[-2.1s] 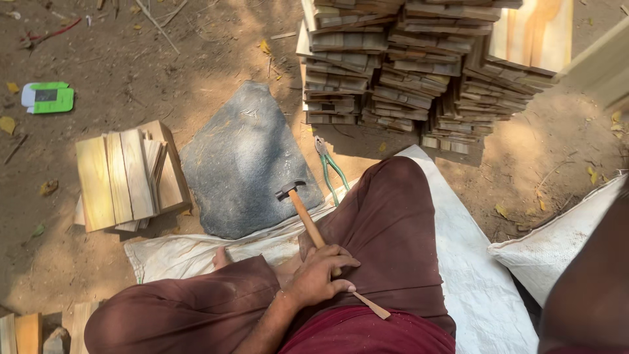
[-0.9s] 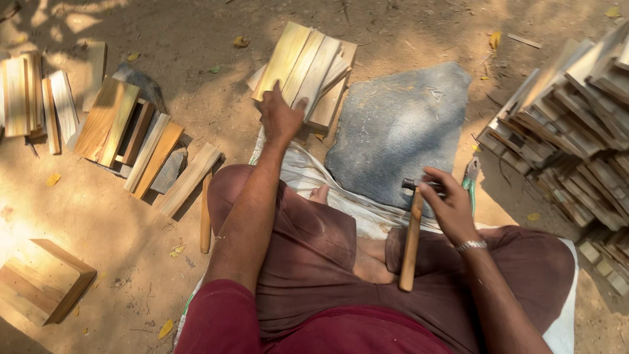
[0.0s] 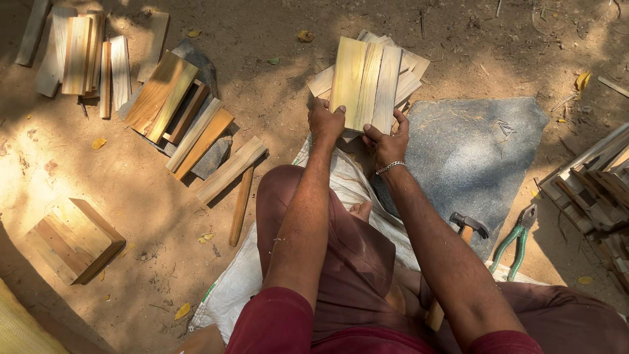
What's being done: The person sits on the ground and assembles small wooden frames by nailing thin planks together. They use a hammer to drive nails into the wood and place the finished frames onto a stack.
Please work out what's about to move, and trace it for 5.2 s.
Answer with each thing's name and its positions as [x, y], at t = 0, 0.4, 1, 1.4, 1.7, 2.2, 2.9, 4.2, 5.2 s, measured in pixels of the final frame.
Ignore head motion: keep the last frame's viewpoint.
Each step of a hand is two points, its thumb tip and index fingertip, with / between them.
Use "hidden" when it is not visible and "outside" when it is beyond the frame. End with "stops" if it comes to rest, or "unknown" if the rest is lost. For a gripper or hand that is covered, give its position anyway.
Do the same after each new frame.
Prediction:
claw hammer with wooden handle: [456, 258] [456, 258] [456, 258] [456, 258] [456, 258] [456, 258] [456, 258] [456, 258] [539, 233]
wide yellow plank: [347, 83] [404, 141] [414, 153] [436, 150] [451, 158] [453, 157] [455, 170] [465, 171] [462, 173]
narrow tan plank: [369, 87] [430, 143] [434, 164] [454, 174] [460, 183] [451, 180] [464, 188] stops
pale whitish plank: [387, 90] [453, 145] [454, 164] [448, 192] [457, 200] [444, 196] [453, 203] stops
left hand: [344, 107]/[328, 104] [412, 173]/[388, 145] [429, 167]/[408, 133] [441, 182]/[459, 144] [448, 190]/[476, 154] [422, 201]/[419, 147] [422, 162]/[414, 152] [484, 153]/[485, 152] [477, 167]/[477, 169]
right hand: [368, 127]/[392, 111] [440, 189]/[464, 167] [436, 189]/[464, 170] [431, 198]/[433, 193] [442, 203]/[443, 194] [471, 206]/[512, 172] [496, 188]/[514, 176] [496, 190]/[524, 173] [522, 250]/[527, 237]

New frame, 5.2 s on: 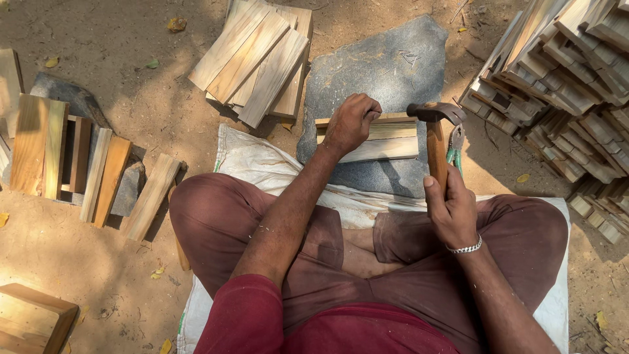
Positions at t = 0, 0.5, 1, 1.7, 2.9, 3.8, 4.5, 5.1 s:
claw hammer with wooden handle: [436, 157] [412, 147] [441, 141] [429, 140] [420, 139] [421, 128] stops
wide yellow plank: [371, 120] [369, 117] [368, 113] [365, 117] [361, 126] [367, 137] [374, 125] [374, 125]
narrow tan plank: [381, 132] [381, 132] [381, 132] [381, 132] [381, 132] [381, 132] [372, 150] [371, 145]
pale whitish plank: [375, 149] [375, 149] [375, 149] [375, 149] [375, 149] [375, 149] [373, 169] [371, 165]
left hand: [377, 111]/[377, 113] [377, 112]/[376, 113] [373, 115]/[373, 116] [371, 116]/[371, 119] [363, 120]/[364, 101] [364, 145]/[371, 128] [342, 146]/[330, 126] [343, 143]/[329, 124]
right hand: [427, 178]/[432, 163] [412, 164]/[423, 172] [418, 161]/[430, 161] [413, 161]/[426, 163] [408, 155]/[422, 156] [402, 144]/[411, 146] [407, 145]/[418, 130] [408, 148]/[419, 136]

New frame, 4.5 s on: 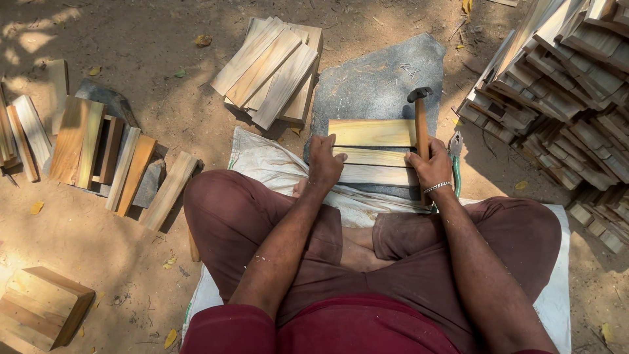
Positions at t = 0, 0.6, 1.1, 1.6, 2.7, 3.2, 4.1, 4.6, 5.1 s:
claw hammer with wooden handle: [423, 141] [422, 139] [454, 75] [425, 112] [434, 154] [411, 170] [471, 176] [428, 141] [437, 142]
wide yellow plank: [374, 133] [374, 133] [374, 133] [374, 133] [375, 143] [377, 144] [356, 117] [351, 117] [352, 122]
narrow tan plank: [374, 157] [376, 153] [381, 156] [384, 161] [379, 147] [379, 145] [376, 121] [368, 123] [370, 127]
left hand: [345, 154]/[335, 134] [347, 151]/[334, 133] [374, 184]/[374, 148] [372, 185]/[375, 151] [340, 145]/[346, 141] [339, 147]/[345, 139] [337, 147]/[336, 132] stops
right hand: [408, 154]/[419, 140] [409, 157]/[421, 146] [444, 102]/[450, 98] [448, 110]/[449, 102] [423, 171]/[434, 157] [419, 182]/[430, 180] [444, 199]/[447, 202] [427, 166]/[442, 173] [430, 167]/[446, 174]

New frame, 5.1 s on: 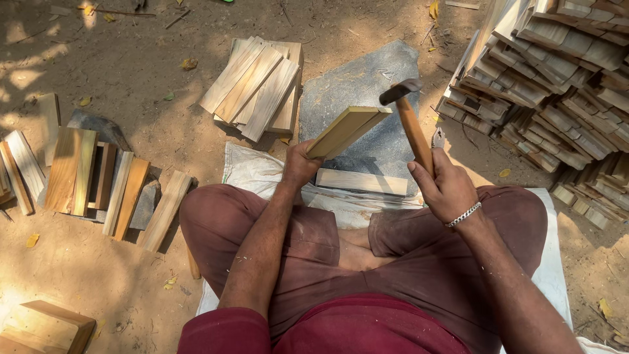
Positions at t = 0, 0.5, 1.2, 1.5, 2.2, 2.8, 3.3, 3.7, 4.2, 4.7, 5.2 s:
claw hammer with wooden handle: [417, 140] [417, 143] [422, 155] [432, 159] [434, 148] [410, 158] [411, 159] [412, 155] [413, 154] [417, 149] [429, 149]
wide yellow plank: [337, 130] [338, 129] [370, 146] [353, 134] [372, 137] [366, 141] [366, 141] [366, 141] [367, 136] stops
narrow tan plank: [355, 134] [356, 133] [371, 161] [360, 153] [371, 130] [366, 136] [366, 136] [366, 136] [369, 131] stops
left hand: [325, 151]/[326, 143] [326, 151]/[327, 140] [329, 143]/[331, 140] [332, 166]/[344, 130] [334, 140]/[341, 132] [370, 86]/[366, 88] [394, 77]/[395, 69] [369, 116]/[370, 114] [368, 123]/[367, 124] [369, 123]/[368, 125] [369, 127]/[368, 129]
right hand: [413, 164]/[429, 169] [410, 167]/[427, 172] [409, 175]/[421, 179] [418, 171]/[424, 179] [417, 169]/[425, 171] [405, 176]/[419, 178] [406, 176]/[420, 177] [406, 177]/[420, 180] [406, 174]/[420, 178] [411, 172]/[422, 176] [414, 169]/[429, 171]

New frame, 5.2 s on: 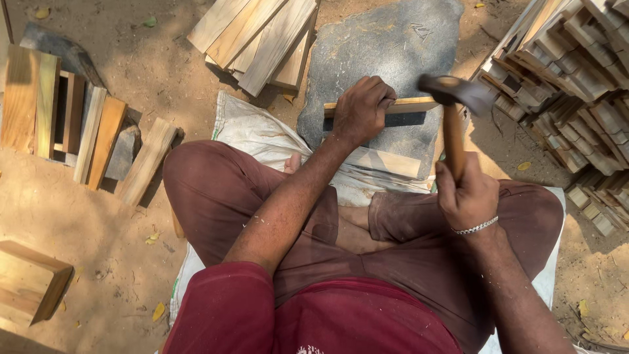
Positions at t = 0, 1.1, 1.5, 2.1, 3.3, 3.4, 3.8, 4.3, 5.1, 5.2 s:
claw hammer with wooden handle: [454, 143] [440, 140] [433, 113] [430, 159] [420, 139] [416, 139] [417, 140] [469, 63] [438, 163] [429, 168]
narrow tan plank: [383, 102] [381, 104] [383, 110] [385, 107] [374, 134] [374, 134] [374, 134] [374, 134] [384, 137] [382, 137]
left hand: [387, 105]/[386, 107] [377, 112]/[382, 94] [381, 113]/[379, 95] [376, 114]/[379, 113] [349, 144]/[334, 127] [349, 144]/[334, 126] [350, 143]/[335, 126] [369, 165]/[370, 147] [358, 166]/[353, 131] [350, 166]/[350, 133]
right hand: [433, 164]/[449, 167] [433, 164]/[448, 162] [439, 142]/[458, 142] [422, 174]/[436, 172] [401, 160]/[417, 147] [402, 161]/[419, 148] [403, 162]/[421, 150] [456, 93]/[468, 84] [421, 162]/[427, 159] [415, 167]/[419, 164]

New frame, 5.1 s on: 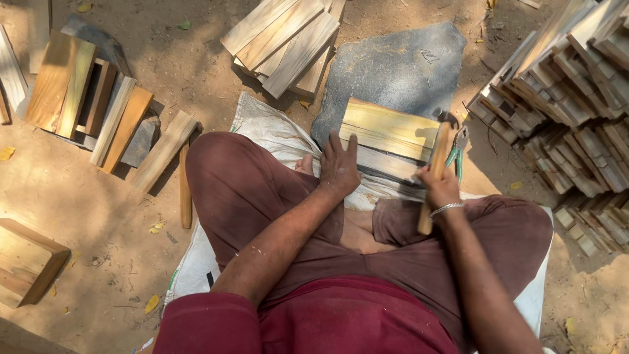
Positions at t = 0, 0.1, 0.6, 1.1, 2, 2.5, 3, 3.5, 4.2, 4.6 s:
claw hammer with wooden handle: [436, 169] [428, 173] [495, 98] [504, 83] [447, 137] outside [421, 204] stops
wide yellow plank: [391, 122] [391, 121] [393, 101] [396, 97] [398, 93] [389, 111] [464, 164] [555, 227] outside outside
narrow tan plank: [386, 143] [384, 142] [396, 96] [399, 88] [400, 86] [408, 97] [484, 146] [577, 206] outside outside
pale whitish plank: [383, 163] [381, 162] [401, 90] [405, 80] [404, 77] [421, 82] [419, 93] [602, 183] outside outside
left hand: [360, 170]/[357, 137] [352, 170]/[353, 138] [355, 82]/[359, 79] [354, 79]/[363, 68] [362, 74]/[369, 68] [410, 92]/[412, 85] [413, 97]/[412, 89] [394, 124]/[394, 113] [330, 154]/[326, 141] [264, 133]/[253, 120]
right hand: [419, 169]/[424, 167] [414, 173]/[417, 172] [463, 103]/[470, 104] [474, 116]/[512, 79] [432, 167]/[464, 130] [533, 178]/[619, 163] [402, 195]/[423, 170] outside/[623, 244] outside outside

